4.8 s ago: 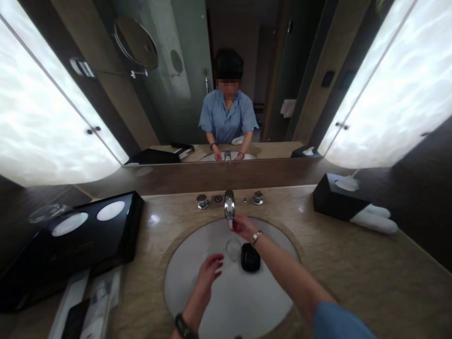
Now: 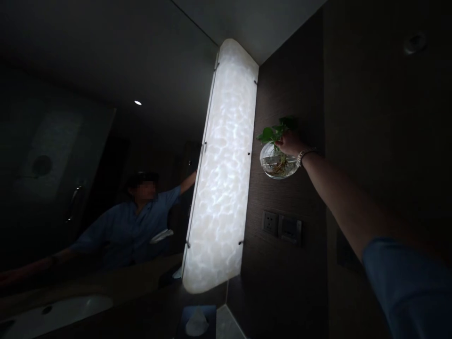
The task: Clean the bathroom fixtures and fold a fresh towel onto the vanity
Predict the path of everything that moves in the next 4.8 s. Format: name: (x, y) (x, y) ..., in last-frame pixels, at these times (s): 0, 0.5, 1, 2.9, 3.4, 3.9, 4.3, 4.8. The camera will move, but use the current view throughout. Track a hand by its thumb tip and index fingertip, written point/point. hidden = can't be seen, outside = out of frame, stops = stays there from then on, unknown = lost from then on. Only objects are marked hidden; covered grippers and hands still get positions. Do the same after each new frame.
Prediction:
round glass vase: (279, 159) (277, 160) outside hidden hidden hidden hidden hidden
green leafy plant with roots: (278, 140) (276, 143) (119, 321) outside outside stops
right hand: (275, 144)/(279, 145) (276, 139)/(278, 146) (146, 333)/(151, 311) outside unknown

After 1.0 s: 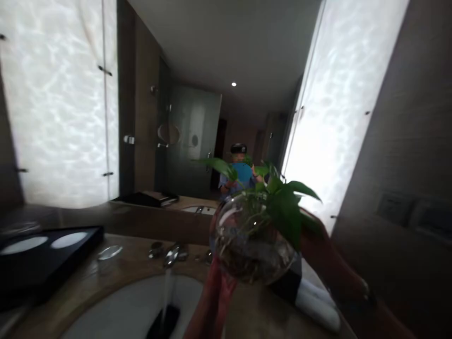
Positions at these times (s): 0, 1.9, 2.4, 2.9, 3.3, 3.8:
round glass vase: (253, 239) (156, 322) (158, 318) (167, 314) (161, 316) (147, 332)
green leafy plant with roots: (267, 209) outside (238, 306) stops
left hand: (210, 270)/(220, 251) (138, 305)/(147, 305) (153, 295)/(157, 301) (159, 298)/(167, 296) (158, 312)/(160, 302) (144, 300)/(146, 310)
right hand: (280, 221)/(278, 214) outside/(283, 332) (161, 292)/(168, 296) (163, 298)/(167, 299) (170, 291)/(173, 291) (147, 313)/(151, 305)

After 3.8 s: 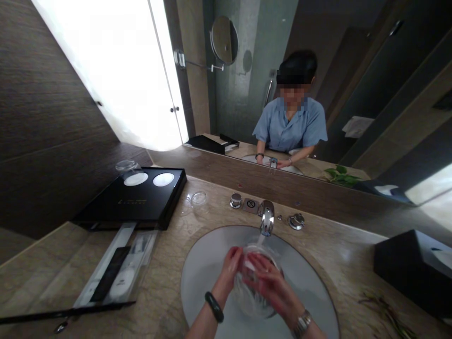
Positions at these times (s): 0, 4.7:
round glass vase: (257, 282) (252, 256)
left hand: (242, 247)/(242, 251) (237, 241)/(237, 240)
right hand: (259, 273)/(254, 258) (268, 246)/(273, 236)

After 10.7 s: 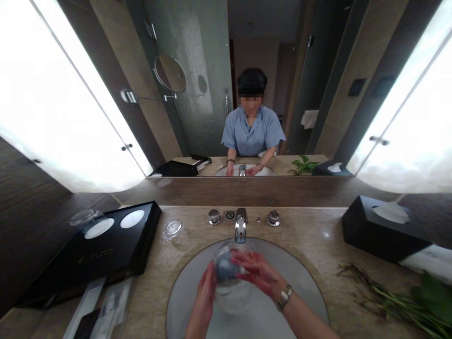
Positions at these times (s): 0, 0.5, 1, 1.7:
round glass vase: (232, 279) (240, 286) (233, 286) (262, 298)
right hand: (243, 268)/(240, 256) (244, 275)/(238, 289) (239, 256)/(245, 262) (282, 283)/(280, 289)

